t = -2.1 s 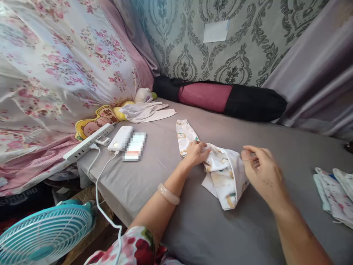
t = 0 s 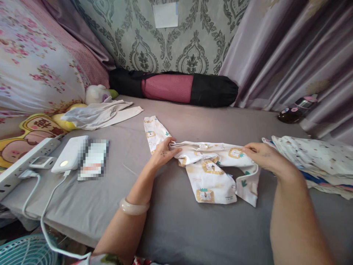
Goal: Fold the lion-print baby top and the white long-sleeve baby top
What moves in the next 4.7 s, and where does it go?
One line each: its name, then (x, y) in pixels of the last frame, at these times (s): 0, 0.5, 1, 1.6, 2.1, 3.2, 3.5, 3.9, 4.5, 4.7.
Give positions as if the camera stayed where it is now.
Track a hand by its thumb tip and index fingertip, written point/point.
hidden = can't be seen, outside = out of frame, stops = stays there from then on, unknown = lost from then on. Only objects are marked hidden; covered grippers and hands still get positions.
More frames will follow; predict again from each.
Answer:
lion-print baby top: (210, 168) (203, 167) (203, 167) (205, 163) (208, 151) (197, 100) (198, 107) (208, 111) (219, 167) (195, 164)
left hand: (180, 149)/(177, 143) (168, 149)/(173, 149) (169, 146)/(168, 147) (162, 140)/(167, 138) (151, 100)/(153, 98) (156, 47)/(156, 50) (153, 43)/(153, 44) (157, 55)/(164, 53) (130, 58)/(131, 63) (158, 104)/(158, 107)

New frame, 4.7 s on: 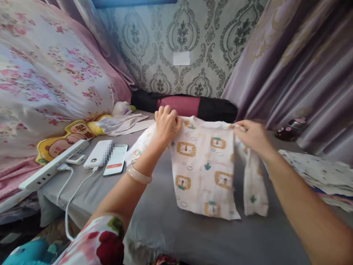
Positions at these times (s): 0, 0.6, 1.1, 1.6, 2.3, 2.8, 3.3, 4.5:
lion-print baby top: (204, 166) (198, 170) (198, 163) (197, 162) (198, 161) (198, 157) (201, 157) (201, 156)
left hand: (177, 118)/(176, 119) (178, 138)/(179, 136) (180, 134)/(182, 133) (185, 133)/(184, 133) (188, 132)/(184, 132) (170, 137)/(165, 140) unknown
right hand: (236, 127)/(231, 126) (220, 143)/(215, 142) (218, 140)/(216, 140) (214, 138)/(213, 139) (209, 137)/(210, 138) (232, 151)/(232, 157) (236, 184)/(233, 173) (271, 153)/(270, 147)

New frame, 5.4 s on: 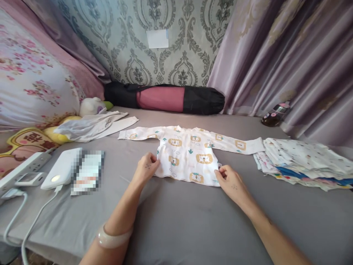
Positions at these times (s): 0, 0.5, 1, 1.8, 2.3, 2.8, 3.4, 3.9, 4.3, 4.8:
left hand: (158, 161)/(158, 162) (155, 162)/(155, 161) (182, 162)/(182, 163) (221, 186)/(219, 188) (203, 166)/(200, 156) (199, 162)/(188, 149) (194, 159)/(181, 144) (179, 152)/(176, 144) (179, 149)/(170, 142) (175, 150)/(171, 142)
right hand: (216, 172)/(218, 174) (218, 176)/(213, 173) (221, 159)/(217, 161) (220, 145)/(214, 145) (201, 146)/(203, 138) (198, 130)/(196, 131) (199, 130)/(198, 129) (179, 129)/(176, 128) (182, 130)/(180, 128) (184, 153)/(186, 144)

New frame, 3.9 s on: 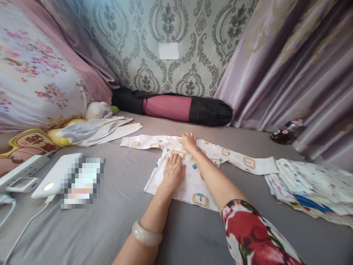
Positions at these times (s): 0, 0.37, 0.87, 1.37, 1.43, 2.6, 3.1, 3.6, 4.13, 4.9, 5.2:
left hand: (182, 165)/(179, 156) (182, 162)/(173, 153) (177, 162)/(173, 153) (175, 174)/(174, 162) (175, 176)/(174, 163) (211, 178)/(210, 168) (211, 174)/(210, 168) (214, 154)/(216, 153) (224, 162)/(221, 150) (224, 159)/(220, 153) (219, 156)/(220, 156)
right hand: (183, 140)/(180, 138) (187, 140)/(184, 138) (187, 167)/(189, 157) (209, 192)/(206, 177) (211, 195)/(208, 179) (242, 149)/(241, 144) unknown

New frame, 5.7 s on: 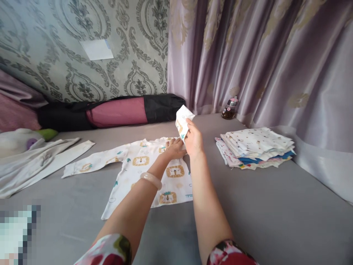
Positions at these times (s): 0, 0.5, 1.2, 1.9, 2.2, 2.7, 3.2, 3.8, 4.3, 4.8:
left hand: (186, 151)/(185, 144) (147, 155)/(146, 148) (146, 159)/(149, 149) (134, 149)/(136, 149) (138, 155)/(138, 151) (140, 156)/(139, 151) (141, 156)/(139, 150) (140, 156)/(138, 149) (134, 156)/(136, 149) (121, 158)/(120, 149)
right hand: (188, 123)/(185, 117) (163, 136)/(163, 129) (177, 138)/(174, 135) (173, 141)/(172, 134) (162, 148)/(169, 139) (166, 144)/(171, 138) (164, 144)/(170, 136) (155, 145)/(163, 136) (140, 150)/(142, 143) (131, 150)/(135, 142)

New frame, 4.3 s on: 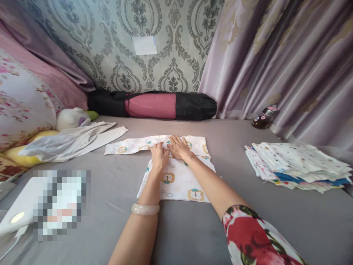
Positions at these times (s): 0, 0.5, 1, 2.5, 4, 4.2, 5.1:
left hand: (163, 148)/(164, 142) (153, 148)/(153, 140) (156, 147)/(158, 141) (174, 153)/(175, 147) (119, 146)/(120, 148) (123, 140)/(125, 139) (160, 127)/(163, 122)
right hand: (168, 144)/(169, 137) (161, 142)/(163, 135) (161, 142)/(162, 136) (185, 146)/(186, 139) (133, 149)/(130, 150) (152, 141)/(149, 144) (156, 146)/(157, 142)

